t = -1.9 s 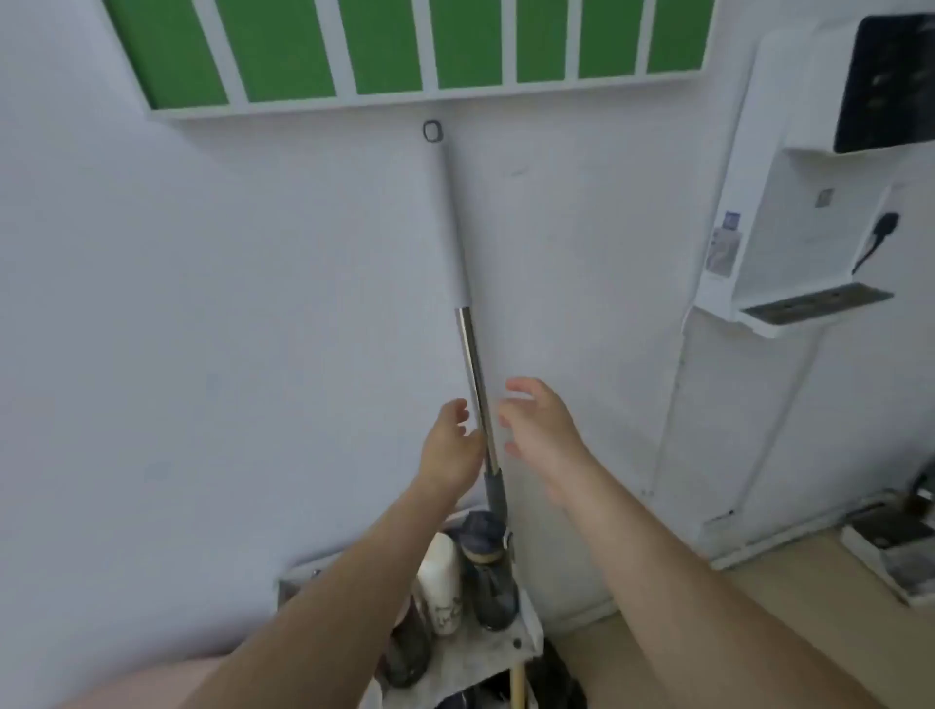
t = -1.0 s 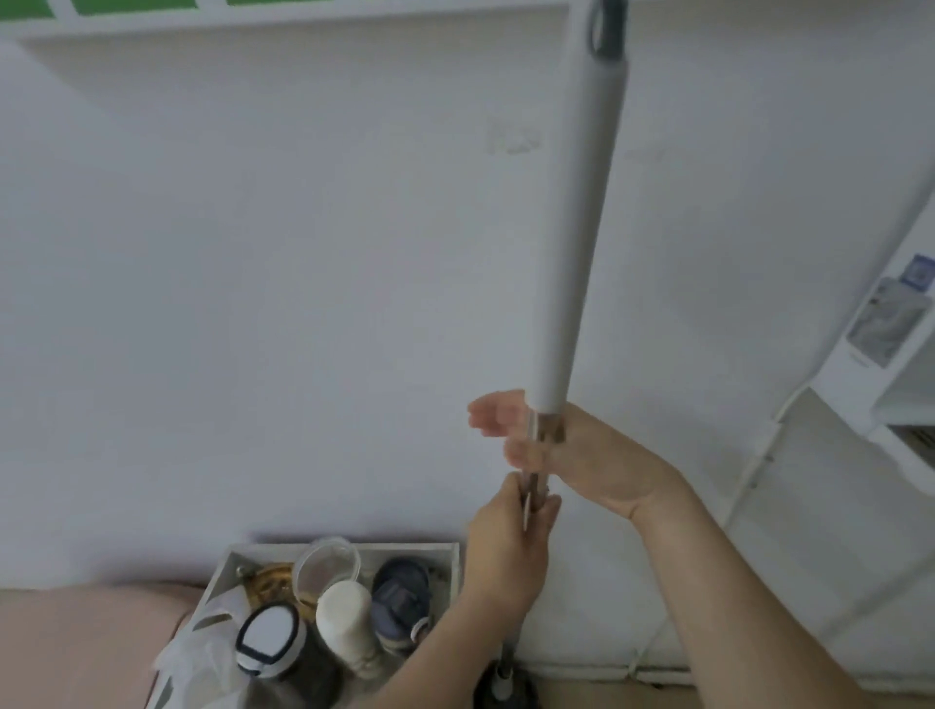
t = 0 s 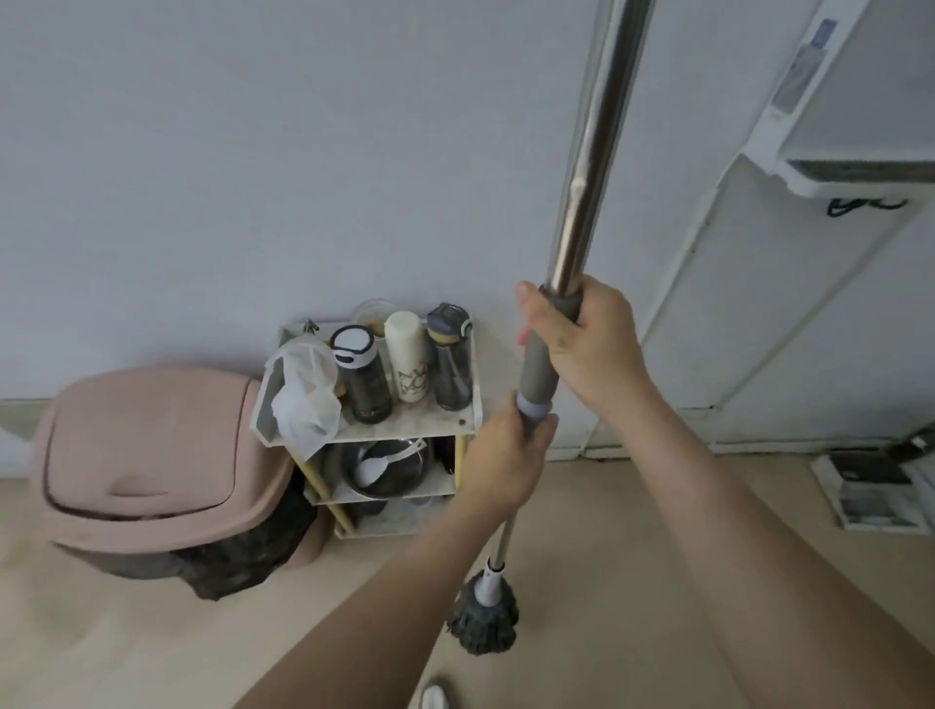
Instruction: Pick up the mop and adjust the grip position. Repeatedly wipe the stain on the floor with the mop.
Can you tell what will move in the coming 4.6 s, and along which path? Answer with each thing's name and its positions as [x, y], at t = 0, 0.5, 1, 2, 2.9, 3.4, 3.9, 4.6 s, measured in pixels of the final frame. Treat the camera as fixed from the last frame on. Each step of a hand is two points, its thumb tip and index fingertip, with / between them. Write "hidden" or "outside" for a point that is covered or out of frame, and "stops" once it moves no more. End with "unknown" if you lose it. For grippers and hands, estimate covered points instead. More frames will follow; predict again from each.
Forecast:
gray string mop with metal handle: [539, 373] [223, 472] outside outside outside outside outside outside

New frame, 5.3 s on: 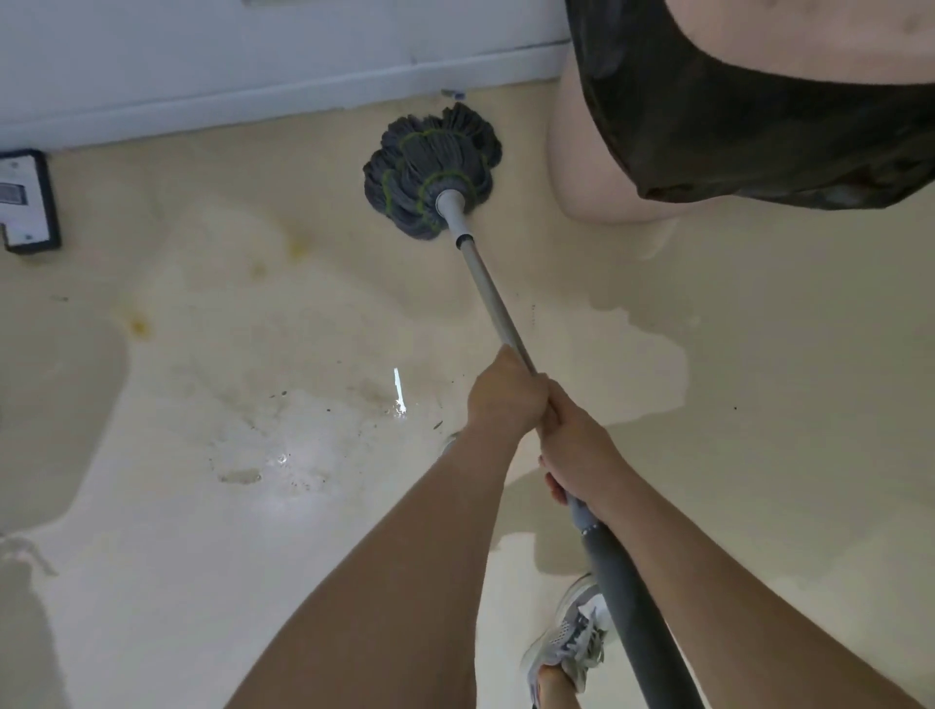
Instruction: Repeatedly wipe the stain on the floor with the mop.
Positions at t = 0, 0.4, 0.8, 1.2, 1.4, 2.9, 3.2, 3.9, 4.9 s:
gray string mop with metal handle: [513, 344] [589, 462] [645, 579] [466, 631] [339, 668] [82, 665] [250, 607] [585, 535] [110, 444]
left hand: [537, 375]/[521, 373] [645, 555]/[618, 530] [715, 674]/[665, 632] [511, 656]/[479, 625] [387, 674]/[368, 653] [174, 634]/[171, 629] [346, 607]/[318, 581] [706, 541]/[645, 528] [183, 441]/[160, 438]
right hand: [546, 400]/[528, 396] [664, 588]/[641, 547] outside/[718, 692] outside outside [153, 687]/[153, 691] [342, 673]/[331, 656] [747, 598]/[709, 579] [149, 471]/[157, 475]

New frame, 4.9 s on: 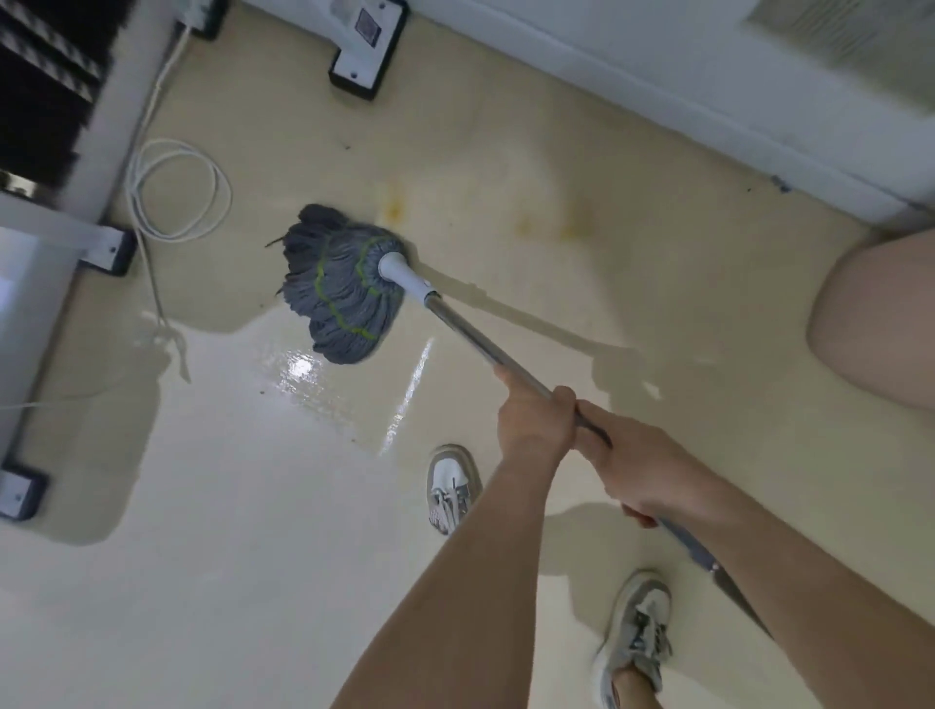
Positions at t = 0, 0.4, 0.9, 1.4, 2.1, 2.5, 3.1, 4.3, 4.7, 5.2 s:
gray string mop with metal handle: [494, 355] [494, 293] [430, 156] [614, 88] [705, 173] [535, 227] [729, 268] [877, 220] outside [875, 371]
left hand: [555, 390]/[496, 363] [537, 317]/[517, 322] [472, 167]/[463, 190] [650, 106]/[617, 133] [753, 214]/[715, 224] [574, 260]/[560, 261] [795, 298]/[771, 305] [918, 266]/[867, 273] outside [898, 411]/[848, 400]
right hand: [579, 418]/[557, 418] [541, 346]/[531, 352] [497, 183]/[486, 204] [668, 112]/[654, 139] [777, 220]/[743, 234] [590, 283]/[575, 297] [810, 324]/[802, 345] outside/[933, 302] outside outside/[893, 444]

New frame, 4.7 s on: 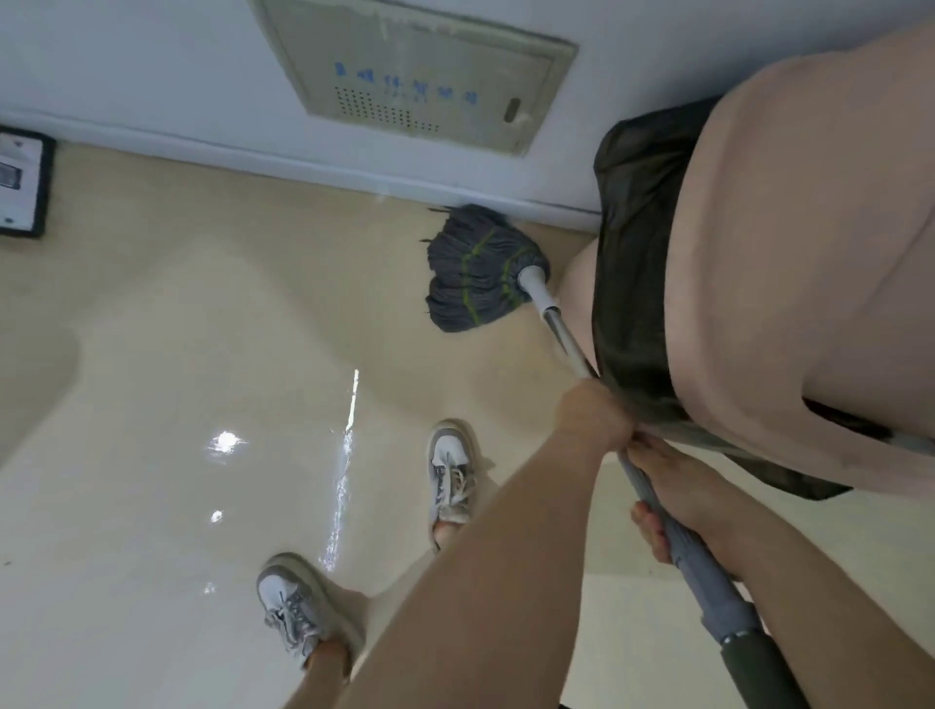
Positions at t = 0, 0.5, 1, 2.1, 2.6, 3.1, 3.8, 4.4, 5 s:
gray string mop with metal handle: [576, 358] [417, 458] [252, 571] [515, 591] [642, 556] [263, 516] [45, 489] outside outside
left hand: [622, 409]/[607, 413] [452, 488]/[434, 475] [310, 595]/[287, 572] unknown
right hand: [625, 444]/[613, 466] [436, 528]/[430, 532] [299, 659]/[298, 667] [605, 654]/[594, 663] [730, 661]/[711, 663] [334, 588]/[334, 584] [78, 573]/[92, 558] outside outside

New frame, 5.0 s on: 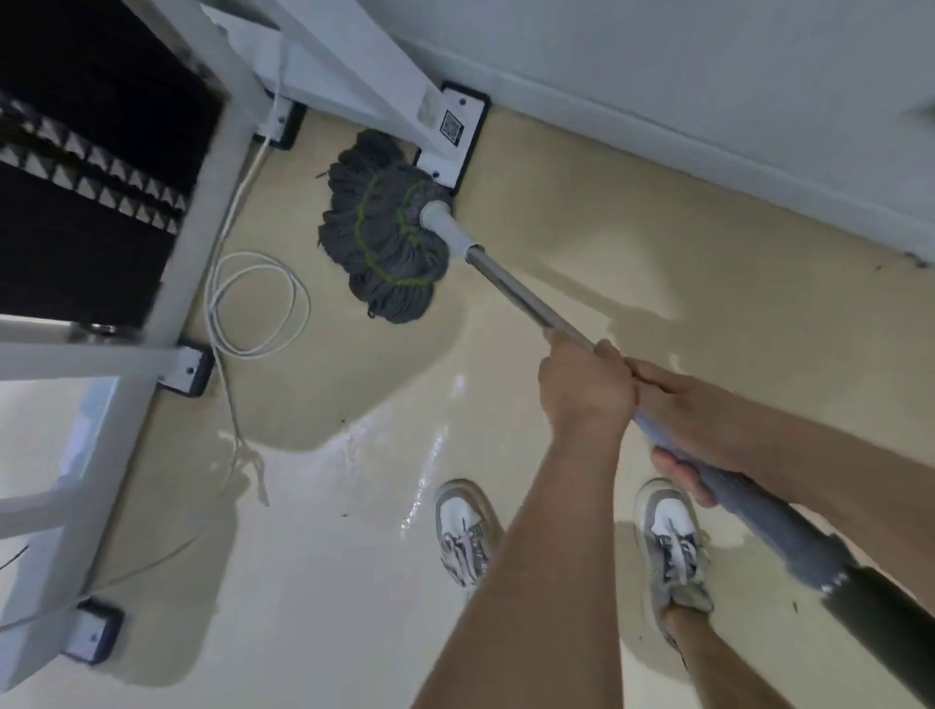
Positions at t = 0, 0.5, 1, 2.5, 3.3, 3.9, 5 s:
gray string mop with metal handle: [544, 314] [387, 279] [573, 476] outside outside outside outside
left hand: [596, 346]/[568, 347] [422, 306]/[419, 309] [634, 515]/[593, 499] outside outside outside outside
right hand: [616, 368]/[595, 371] [427, 338]/[414, 344] [657, 554]/[632, 547] outside outside outside outside

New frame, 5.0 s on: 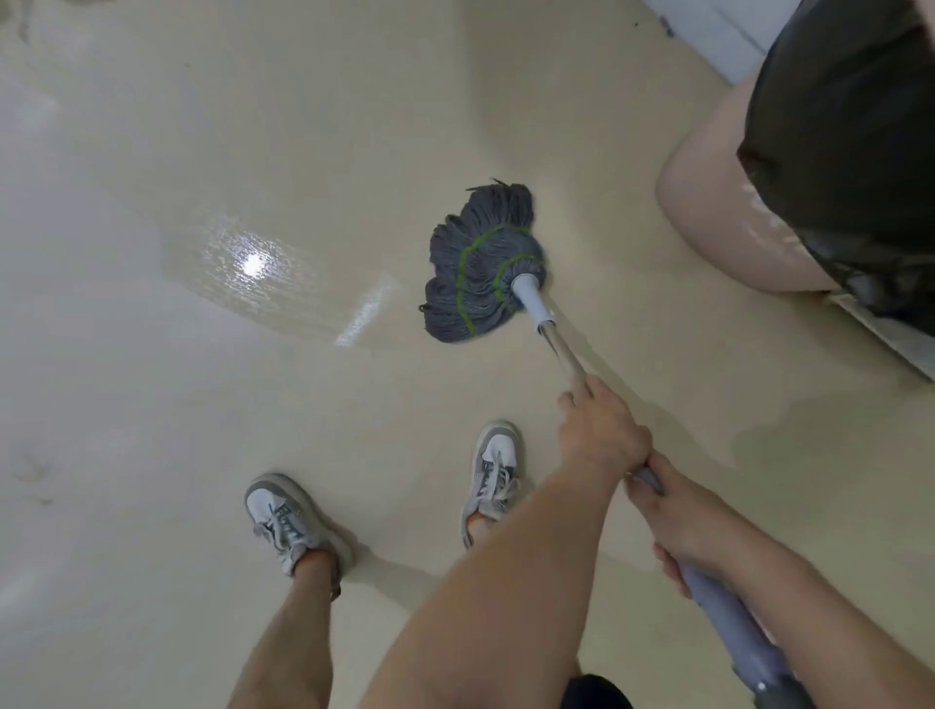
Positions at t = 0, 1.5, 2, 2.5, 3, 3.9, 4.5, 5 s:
gray string mop with metal handle: [567, 358] outside outside outside [79, 445] outside [201, 544] [285, 499]
left hand: [632, 429]/[590, 394] outside outside [18, 596]/[24, 607] [160, 366]/[178, 380] [78, 682]/[113, 678] [269, 467]/[271, 470] [352, 441]/[372, 443]
right hand: [630, 473]/[625, 472] outside outside outside [78, 393]/[104, 378] outside/[60, 705] [245, 504]/[255, 491] [364, 475]/[361, 456]

